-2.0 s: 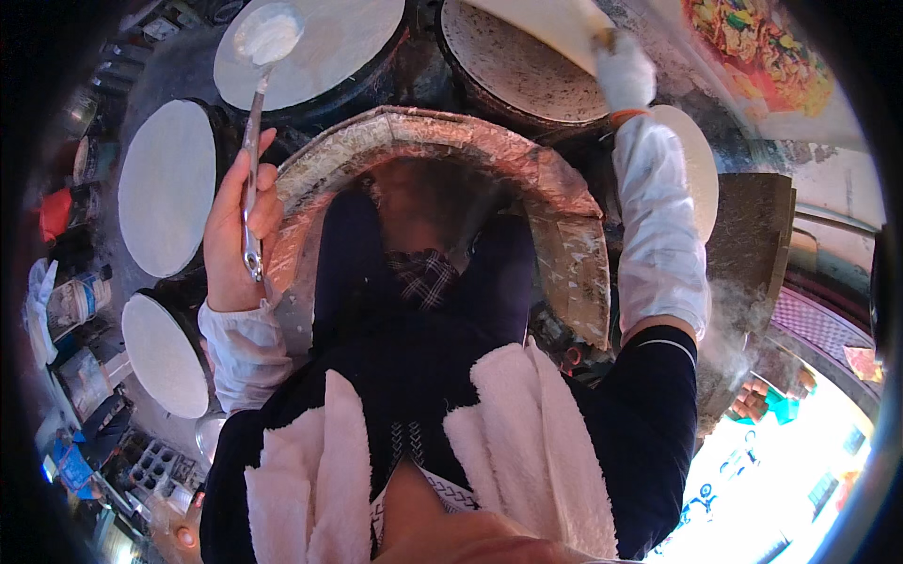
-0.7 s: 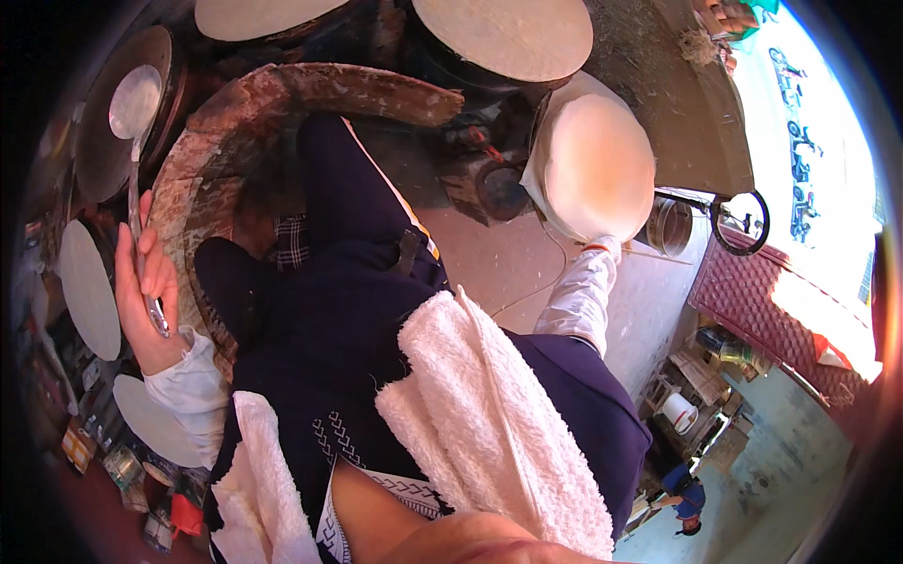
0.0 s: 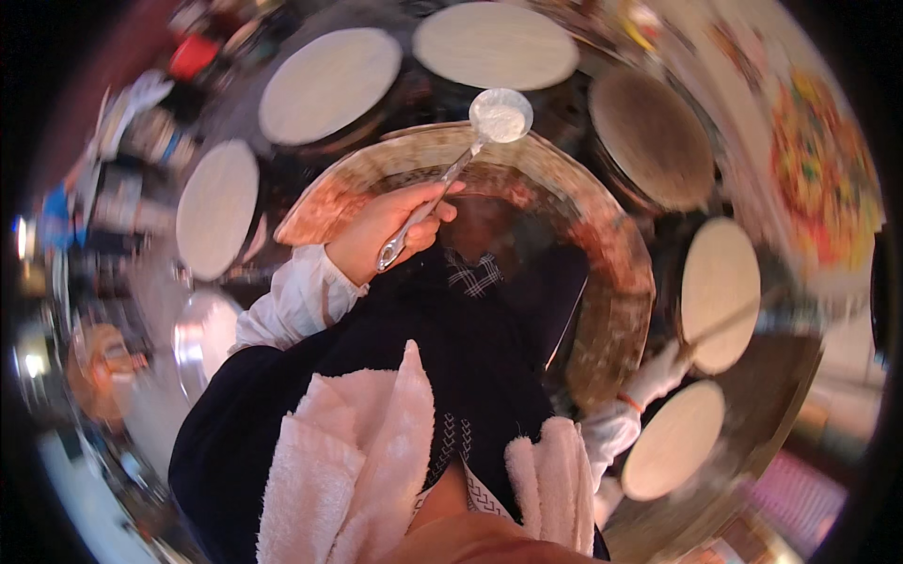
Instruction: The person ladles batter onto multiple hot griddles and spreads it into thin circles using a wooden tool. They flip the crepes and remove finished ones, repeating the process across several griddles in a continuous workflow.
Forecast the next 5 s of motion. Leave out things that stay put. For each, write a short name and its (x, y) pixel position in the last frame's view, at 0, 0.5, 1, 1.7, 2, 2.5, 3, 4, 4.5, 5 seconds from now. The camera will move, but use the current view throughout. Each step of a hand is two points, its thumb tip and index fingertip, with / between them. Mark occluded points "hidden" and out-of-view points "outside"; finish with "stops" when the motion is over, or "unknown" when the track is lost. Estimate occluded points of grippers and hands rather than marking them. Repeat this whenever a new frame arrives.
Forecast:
metal ladle: (454, 172) (307, 168) (265, 169) (285, 204) (291, 174) (204, 105) (563, 103) (691, 419) (743, 379) (620, 270)
long wooden spreader: (713, 331) (561, 188) (382, 157) (328, 166) (295, 179) (305, 64) (675, 206) (654, 465) (650, 456) (640, 463)
left hand: (431, 182)/(457, 185) (309, 191)/(318, 196) (255, 192)/(254, 196) (280, 212)/(281, 221) (308, 190)/(317, 188) (195, 114)/(223, 102) (504, 108)/(530, 122) (677, 407)/(684, 407) (735, 391)/(736, 380) (576, 264)/(576, 268)
right hand: (672, 342)/(682, 339) (546, 267)/(560, 237) (429, 187)/(420, 169) (334, 167)/(336, 171) (294, 191)/(292, 187) (342, 113)/(320, 70) (623, 254)/(634, 236) (645, 452)/(648, 457) (639, 440)/(642, 445) (619, 453)/(621, 461)

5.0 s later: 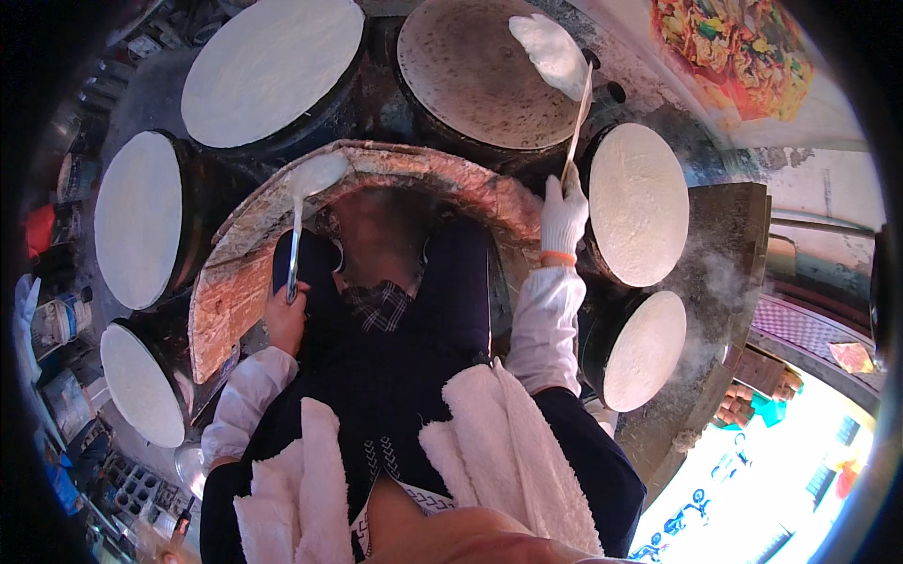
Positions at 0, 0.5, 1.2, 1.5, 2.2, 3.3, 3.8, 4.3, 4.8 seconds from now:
metal ladle: (298, 219) (314, 230) (305, 231) (300, 233) (295, 240) (288, 236) (290, 235) (293, 224) (306, 214)
long wooden spreader: (577, 130) (543, 80) (543, 76) (514, 57) (466, 78) (457, 134) (444, 107) (429, 119) (451, 149)
right hand: (553, 173)/(570, 158) (531, 111)/(540, 101) (541, 104)/(549, 92) (526, 96)/(528, 91) (513, 126)/(513, 106) (407, 186)/(413, 173) (426, 126)/(421, 129) (415, 158)/(406, 164) (455, 202)/(456, 187)

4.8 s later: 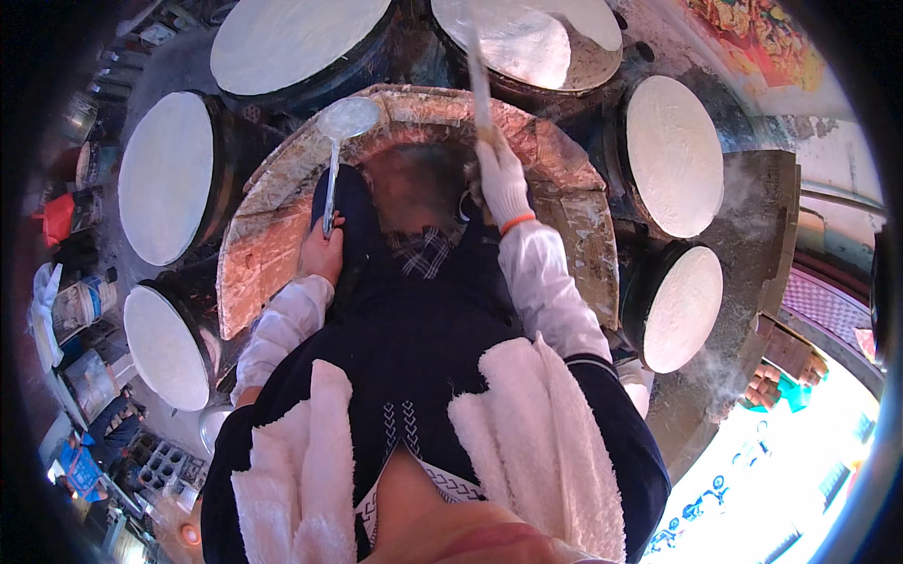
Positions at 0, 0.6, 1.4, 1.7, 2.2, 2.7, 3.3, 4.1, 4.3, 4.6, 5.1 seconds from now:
metal ladle: (334, 162) (332, 157) (378, 134) (410, 124) (431, 39) (467, 42) (414, 29) (297, 282) (278, 336) (294, 387) (302, 423)
long wooden spreader: (480, 92) (566, 92) (575, 41) (613, 59) (599, 43) (526, 62) (521, 53) (431, 55) (337, 136) (229, 223) (214, 298)
thin round crepe: (167, 348) (167, 348) (167, 348) (167, 348) (167, 348) (167, 348) (167, 348) (167, 348) (167, 348) (167, 348) (193, 329)
left hand: (334, 228)/(335, 217) (332, 223)/(332, 211) (370, 226)/(374, 218) (386, 178)/(405, 172) (427, 52)/(444, 58) (475, 50)/(475, 67) (407, 32)/(443, 38) (297, 297)/(312, 276) (288, 348)/(292, 332) (308, 396)/(305, 379) (325, 438)/(316, 416)
right hand: (486, 142)/(487, 130) (568, 137)/(578, 119) (556, 59)/(560, 54) (589, 91)/(597, 79) (585, 76)/(593, 67) (519, 112)/(525, 99) (519, 82)/(532, 73) (460, 117)/(462, 91) (385, 170)/(378, 153) (301, 231)/(308, 226) (247, 266)/(223, 255)

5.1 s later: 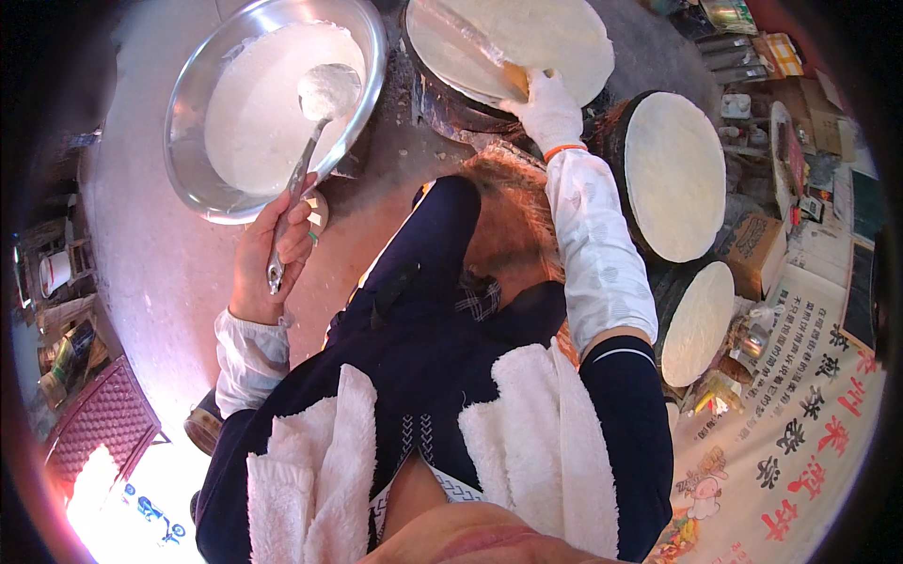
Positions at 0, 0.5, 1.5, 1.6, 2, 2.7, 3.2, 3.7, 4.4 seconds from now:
metal ladle: (306, 155) (354, 143) (439, 106) (453, 108) (467, 99) (469, 86) outside outside outside
long wooden spreader: (477, 45) (706, 59) (573, 469) (552, 480) (541, 452) (674, 282) (576, 127) outside outside
thin round crepe: (511, 42) (655, 50) (620, 418) (598, 428) (577, 416) (530, 481) hidden hidden hidden
left hand: (285, 193)/(316, 178) (333, 179)/(359, 171) (391, 121)/(421, 119) (408, 119)/(438, 118) (423, 104)/(451, 108) (396, 104)/(429, 98) (390, 1)/(411, 11) outside outside
right hand: (506, 102)/(525, 77) (669, 68)/(672, 78) (585, 458)/(578, 458) (560, 453)/(554, 452) (544, 425)/(538, 423) (607, 302)/(626, 297) (533, 225)/(544, 196) (477, 34)/(478, 19) outside

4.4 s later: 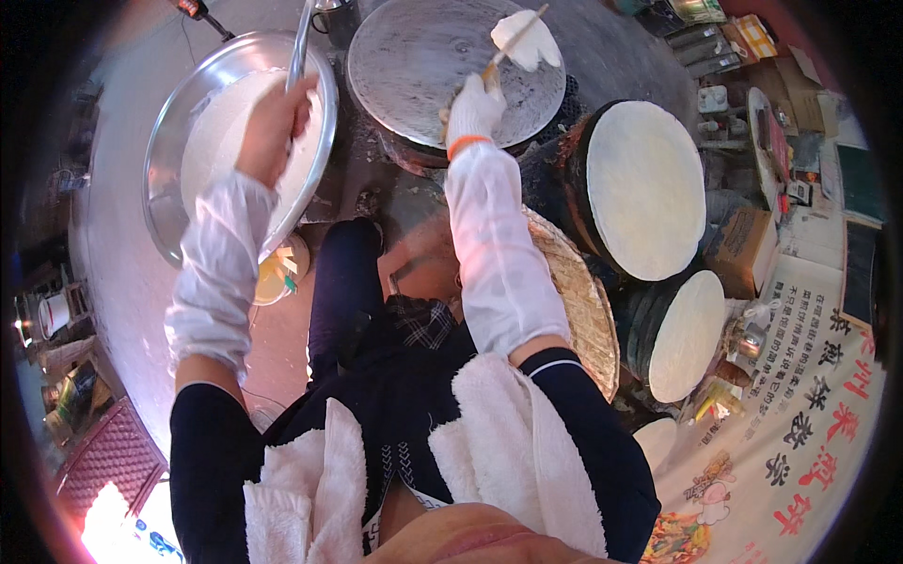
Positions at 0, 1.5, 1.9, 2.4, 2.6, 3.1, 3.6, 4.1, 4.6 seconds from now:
metal ladle: (302, 35) (294, 226) (294, 228) (278, 241) (275, 241) (282, 234) stops
long wooden spreader: (505, 51) (464, 55) (441, 59) (435, 74) (477, 52) (490, 95) (398, 109) (361, 114) (456, 151)
left hand: (309, 80)/(308, 90) (337, 281)/(342, 276) (336, 285)/(341, 279) (327, 294)/(331, 289) (324, 295)/(328, 290) (329, 292)/(333, 287) stops
right hand: (474, 80)/(478, 70) (488, 100)/(491, 84) (483, 111)/(483, 95) (492, 123)/(491, 109) (504, 91)/(507, 78) (511, 145)/(511, 135) (416, 168)/(414, 151) (355, 160)/(355, 155) (432, 193)/(422, 200)

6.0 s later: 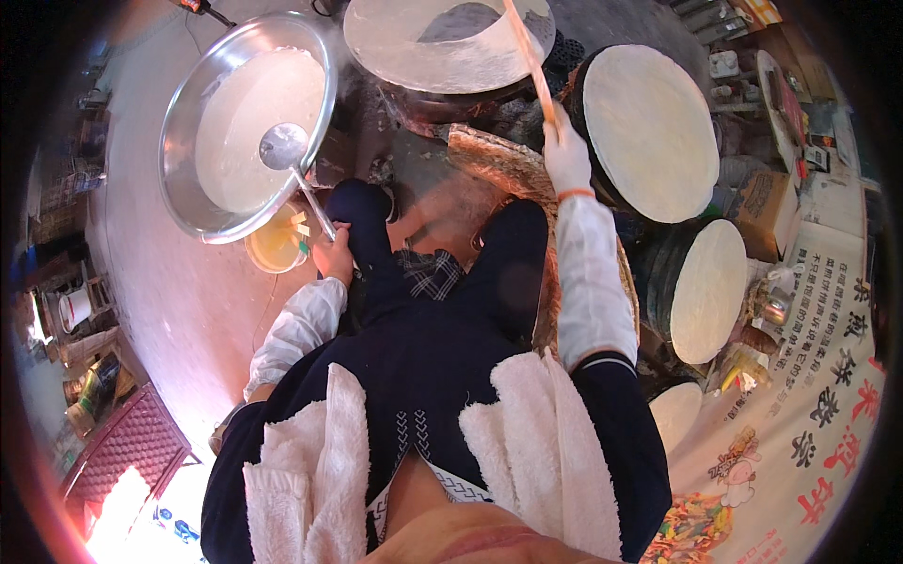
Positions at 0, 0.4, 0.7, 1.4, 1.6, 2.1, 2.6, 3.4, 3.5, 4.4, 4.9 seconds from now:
metal ladle: (301, 179) (299, 183) (304, 183) (304, 178) (291, 174) (295, 148) (351, 46) (312, 91) (287, 96) (286, 47) (275, 87)
long wooden spreader: (533, 68) (544, 47) (533, 22) (496, 46) (508, 46) (462, 67) (470, 79) (500, 59) (439, 83) (402, 47) (431, 77)
left hand: (344, 227)/(347, 225) (342, 231)/(346, 229) (345, 231)/(347, 229) (344, 230)/(349, 229) (325, 228)/(337, 242) (287, 192)/(312, 184) (357, 64)/(371, 68) (297, 112)/(328, 100) (276, 110)/(308, 94) (293, 21)/(314, 18) (277, 103)/(295, 95)
right hand: (546, 124)/(553, 106) (543, 91)/(554, 73) (521, 65)/(527, 60) (508, 90)/(516, 77) (503, 85)/(513, 85) (487, 121)/(495, 100) (506, 128)/(507, 108) (473, 96)/(486, 81) (454, 128)/(458, 101) (434, 85)/(443, 66) (451, 121)/(458, 99)

